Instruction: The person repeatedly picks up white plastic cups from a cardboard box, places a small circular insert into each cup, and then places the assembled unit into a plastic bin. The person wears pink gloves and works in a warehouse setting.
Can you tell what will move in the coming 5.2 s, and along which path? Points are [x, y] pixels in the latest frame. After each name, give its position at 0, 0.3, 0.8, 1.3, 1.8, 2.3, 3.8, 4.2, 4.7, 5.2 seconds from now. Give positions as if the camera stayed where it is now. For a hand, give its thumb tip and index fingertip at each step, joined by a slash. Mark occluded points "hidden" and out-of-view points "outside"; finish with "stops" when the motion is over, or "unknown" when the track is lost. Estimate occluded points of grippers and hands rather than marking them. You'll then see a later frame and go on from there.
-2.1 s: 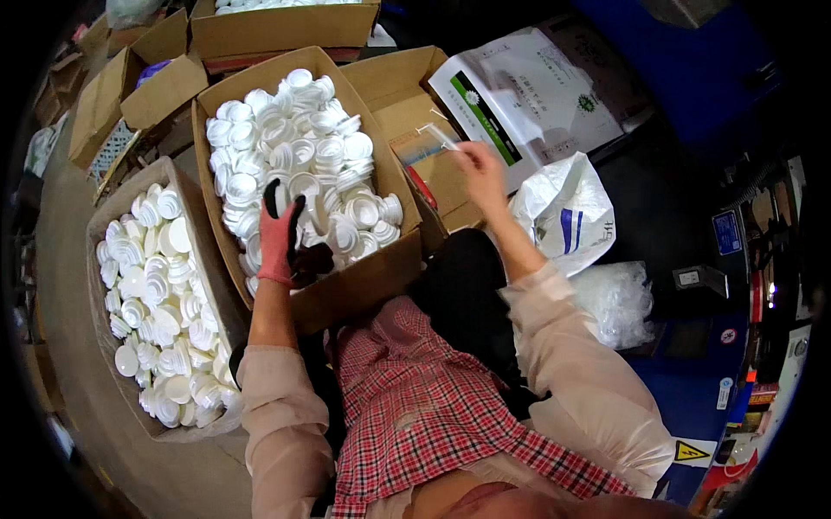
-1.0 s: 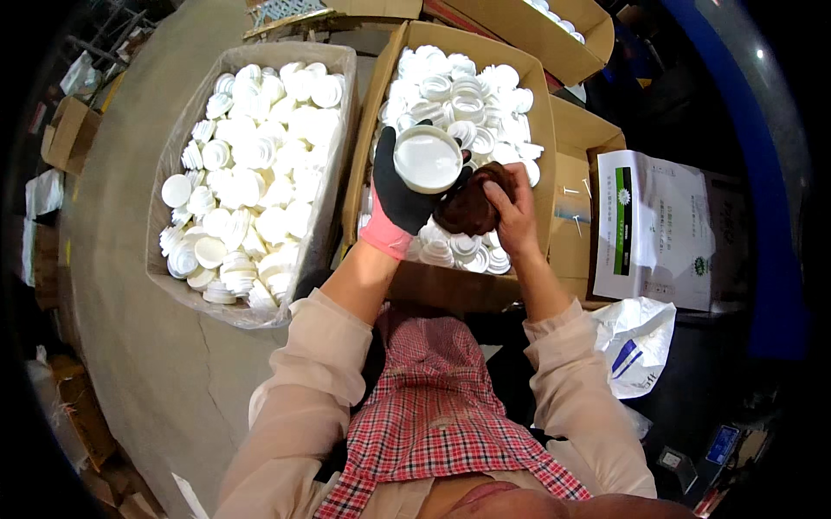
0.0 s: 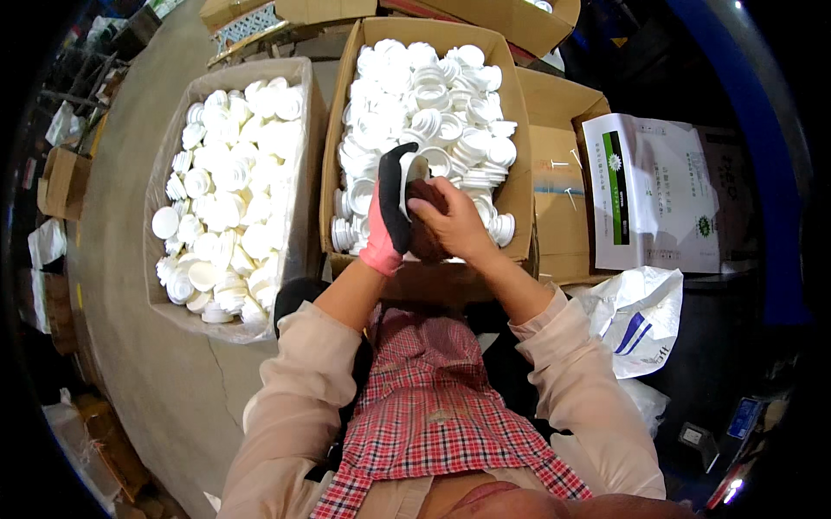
dark brown cloth: [423, 214] [444, 210] [452, 208] [462, 205] [473, 202] [462, 170] [409, 244] stops
shallow white plastic cup: hidden [422, 200] [425, 197] [432, 190] [428, 167] [398, 170] [348, 148] [377, 166] [413, 175] [418, 183]
ribbed white plastic insert: hidden hidden hidden hidden hidden hidden [443, 167] [428, 173] [457, 175] [431, 182]
left hand: [413, 181]/[412, 154] [361, 151]/[354, 142] [393, 162]/[386, 154] [403, 171]/[400, 165] [362, 146]/[375, 135] [410, 175]/[407, 143] [301, 135]/[359, 117] [414, 190]/[382, 130] [435, 196]/[414, 144] [436, 194]/[426, 144]
right hand: [412, 206]/[419, 192] [446, 222]/[437, 206] [431, 216]/[429, 189] [447, 202]/[458, 190] [452, 166]/[455, 163] [448, 172]/[461, 143] [451, 167]/[456, 160] [441, 201]/[451, 166] [454, 217]/[460, 144] [441, 216]/[435, 162]

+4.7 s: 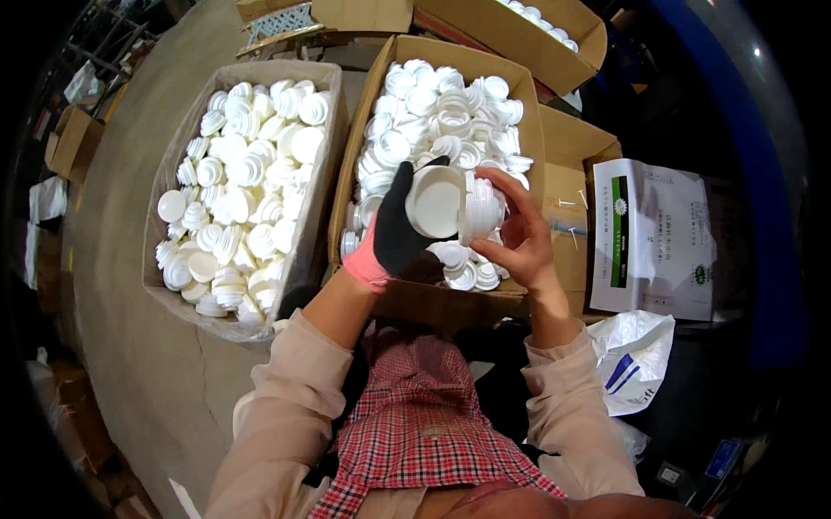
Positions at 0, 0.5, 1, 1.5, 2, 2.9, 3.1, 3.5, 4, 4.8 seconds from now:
shallow white plastic cup: [436, 201] [440, 210] [438, 203] [473, 212] [436, 202] [249, 138] hidden hidden hidden hidden
ribbed white plastic insert: [482, 208] [454, 210] [452, 207] [477, 217] [436, 198] [246, 135] hidden hidden hidden hidden
shallow white plastic cup: hidden hidden hidden hidden hidden [396, 240] [400, 239] [380, 176] [399, 176] [406, 176]
left hand: [455, 224]/[442, 171] [457, 223]/[453, 173] [457, 222]/[457, 184] [461, 234]/[443, 197] [412, 180]/[435, 178] [240, 177]/[272, 147] [314, 157]/[336, 143] [320, 160]/[374, 148] [430, 202]/[391, 152] [444, 206]/[422, 163]
right hand: [473, 248]/[488, 178] [458, 245]/[462, 192] [454, 246]/[457, 193] [503, 180]/[487, 200] [441, 246]/[464, 173] [428, 231]/[431, 212] [411, 241]/[410, 223] [433, 176]/[438, 148] [449, 260]/[448, 237] [481, 219]/[500, 153]

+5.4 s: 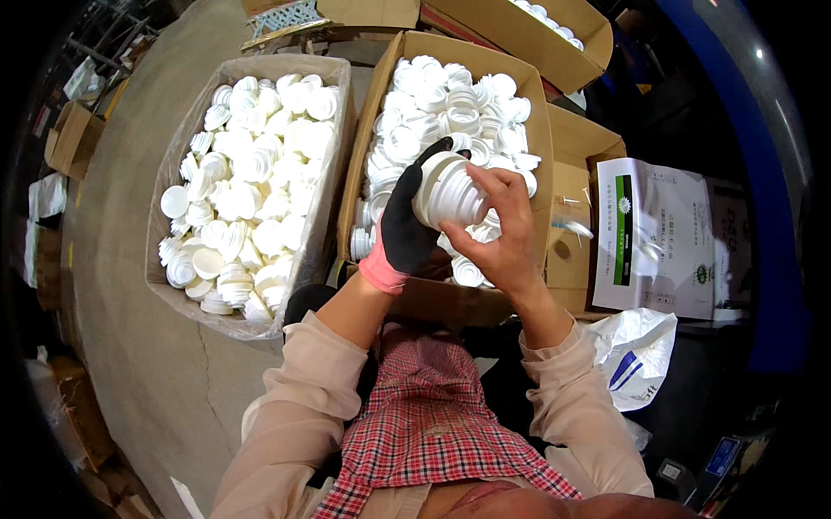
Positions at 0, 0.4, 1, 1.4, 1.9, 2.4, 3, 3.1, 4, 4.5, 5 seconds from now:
shallow white plastic cup: [439, 188] [447, 189] [482, 199] [489, 203] [461, 205] [400, 181] hidden hidden hidden hidden hidden
ribbed white plastic insert: [458, 196] [462, 196] [484, 208] [487, 209] [458, 201] [408, 180] hidden hidden hidden hidden hidden
shallow white plastic cup: hidden hidden hidden hidden hidden hidden [550, 257] [550, 257] [553, 217] [480, 234] [406, 158]
left hand: [440, 191]/[448, 153] [453, 198]/[455, 152] [485, 223]/[473, 179] [469, 225]/[457, 190] [438, 187]/[457, 186] [389, 177]/[396, 155] [378, 171]/[400, 166] [388, 173]/[406, 171] [490, 240]/[487, 208] [471, 228]/[458, 198] [408, 177]/[413, 154]
right hand: [452, 224]/[473, 169] [460, 228]/[478, 170] [529, 169]/[487, 183] [527, 166]/[497, 176] [456, 250]/[479, 177] [463, 219]/[467, 178] [589, 194]/[588, 185] [593, 212]/[597, 208] [570, 216]/[570, 215] [514, 247]/[518, 255] [641, 338]/[652, 333]

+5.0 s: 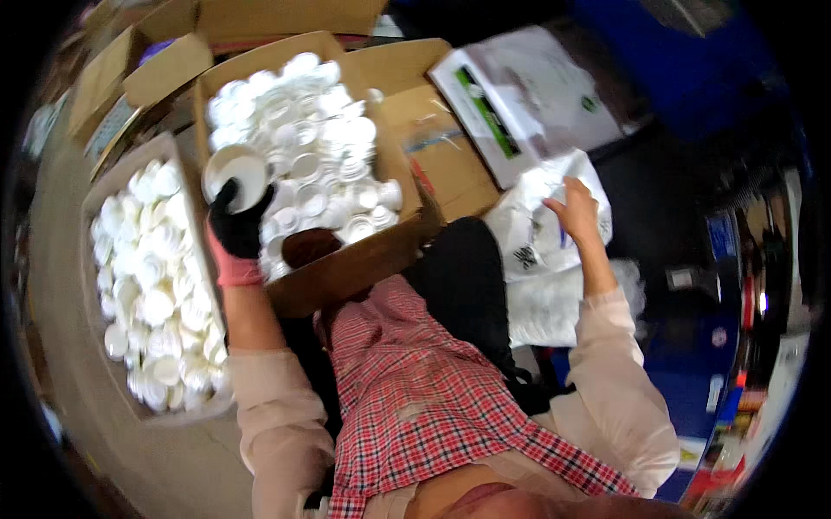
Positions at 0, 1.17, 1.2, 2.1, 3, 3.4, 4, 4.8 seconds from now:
dark brown cloth: [310, 248] [307, 165] [309, 157] [341, 231] [354, 234] stops
shallow white plastic cup: [236, 178] [268, 190] [268, 189] [240, 182] [262, 182] [279, 184] [282, 182] [315, 171]
ribbed white plastic insert: hidden hidden hidden hidden [299, 163] [289, 173] [286, 177] [317, 171]
left hand: [241, 191]/[237, 171] [286, 187]/[258, 162] [286, 187]/[256, 162] [207, 189]/[234, 155] [289, 186]/[247, 163] [280, 176]/[270, 148] [282, 177]/[269, 147] [301, 180]/[295, 164]
right hand: [547, 189]/[556, 178] [316, 175]/[305, 147] [320, 169]/[309, 143] [338, 229]/[326, 215] [310, 190]/[302, 143] [302, 202]/[284, 145] [303, 204]/[279, 155] [330, 113]/[313, 139]

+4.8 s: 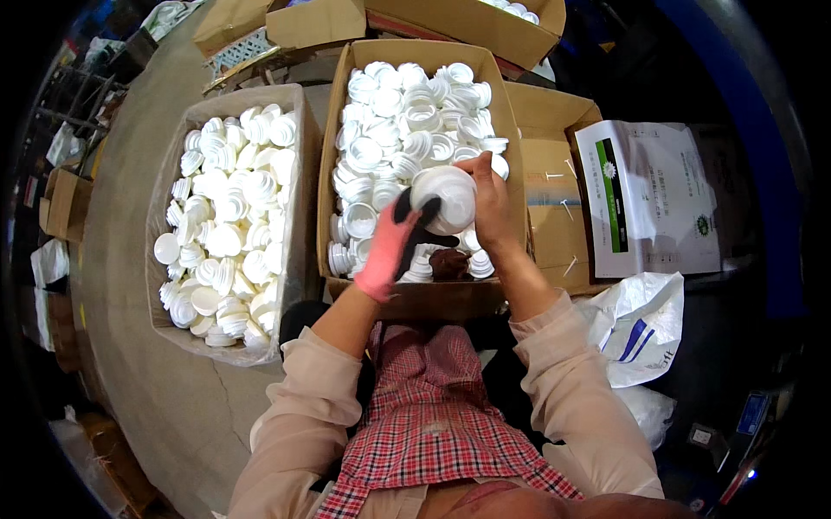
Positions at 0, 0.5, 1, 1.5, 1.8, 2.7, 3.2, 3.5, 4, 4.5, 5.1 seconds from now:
dark brown cloth: [449, 265] [449, 265] [449, 265] [449, 265] [449, 265] [449, 265] [442, 261] [453, 245] [438, 197] [451, 181] [446, 263]
shallow white plastic cup: [443, 199] [406, 207] [282, 183] hidden hidden hidden hidden hidden hidden hidden hidden
ribbed white plastic insert: [447, 204] [405, 202] [278, 181] hidden hidden hidden hidden hidden hidden hidden hidden
shallow white plastic cup: hidden hidden hidden [517, 128] [517, 128] [488, 139] [383, 173] [389, 181] [401, 183] [431, 214] [350, 168]
left hand: [428, 208]/[426, 185] [382, 189]/[403, 180] [266, 206]/[288, 178] [348, 197]/[360, 181] [364, 190]/[368, 187] [408, 176]/[407, 164] [419, 198]/[379, 151] [424, 206]/[386, 162] [429, 197]/[406, 157] [433, 209]/[433, 174] [313, 160]/[349, 141]
right hand: [484, 153]/[454, 168] [418, 250]/[426, 173] [423, 219]/[418, 181] [545, 155]/[548, 153] [518, 164]/[518, 157] [501, 182]/[497, 163] [442, 272]/[450, 245] [457, 239]/[463, 228] [449, 215]/[441, 193] [457, 196]/[450, 166] [444, 189]/[452, 174]

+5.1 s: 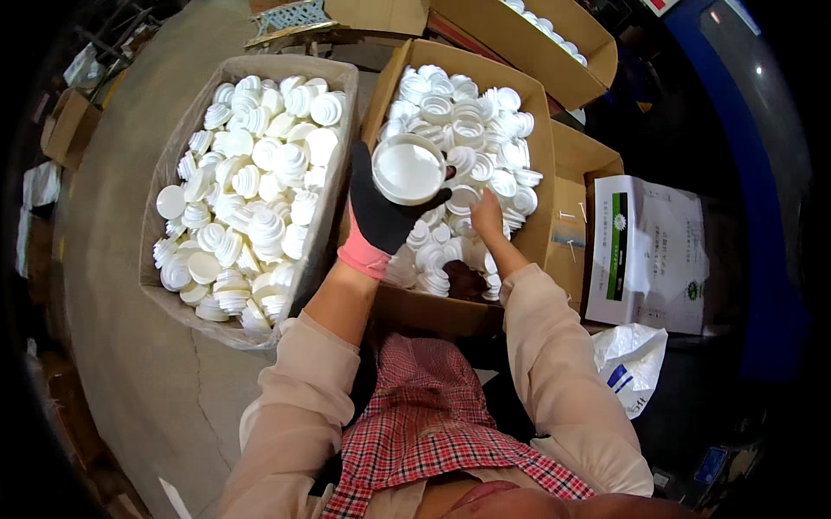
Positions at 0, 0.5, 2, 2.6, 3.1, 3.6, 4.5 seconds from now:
shallow white plastic cup: [408, 170] [439, 194] [463, 212] [484, 219] [494, 217] [469, 218] hidden
ribbed white plastic insert: [465, 200] [483, 200] [482, 216] [500, 227] [503, 224] [472, 214] hidden
left hand: [386, 155]/[419, 143] [473, 231]/[447, 164] [454, 186]/[482, 179] [504, 243]/[502, 189] [481, 221]/[484, 206] [462, 208]/[472, 195] [299, 198]/[270, 172]
right hand: [469, 207]/[480, 194] [492, 230]/[502, 205] [479, 249]/[496, 196] [527, 213]/[506, 188] [547, 192]/[512, 189] [470, 256]/[491, 190] [438, 306]/[445, 284]

